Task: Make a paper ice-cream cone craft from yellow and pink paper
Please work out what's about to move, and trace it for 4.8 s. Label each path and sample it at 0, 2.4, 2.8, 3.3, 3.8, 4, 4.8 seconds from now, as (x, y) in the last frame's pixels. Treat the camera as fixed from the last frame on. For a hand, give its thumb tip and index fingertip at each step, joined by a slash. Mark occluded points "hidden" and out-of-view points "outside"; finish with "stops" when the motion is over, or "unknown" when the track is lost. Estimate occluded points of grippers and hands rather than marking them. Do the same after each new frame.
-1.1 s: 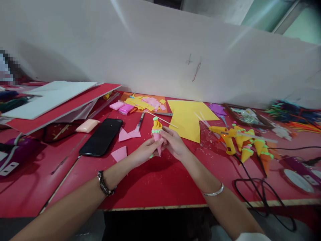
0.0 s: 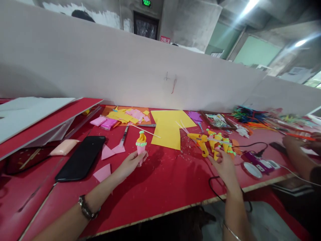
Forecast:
pink and yellow paper ice-cream cone: (141, 146) (140, 147) (131, 146) (133, 144) (135, 142) (136, 141) (128, 143)
bunch of translucent glue sticks: (183, 129) (188, 85) (127, 90) (75, 129) (89, 123) stops
left hand: (146, 152)/(145, 160) (144, 151)/(144, 159) (135, 145)/(139, 150) unknown
right hand: (208, 156)/(213, 151) (206, 92)/(216, 98) (121, 107)/(122, 112) (60, 131)/(61, 131) (120, 138)/(113, 137) (150, 141)/(150, 137) (134, 164)/(131, 164)

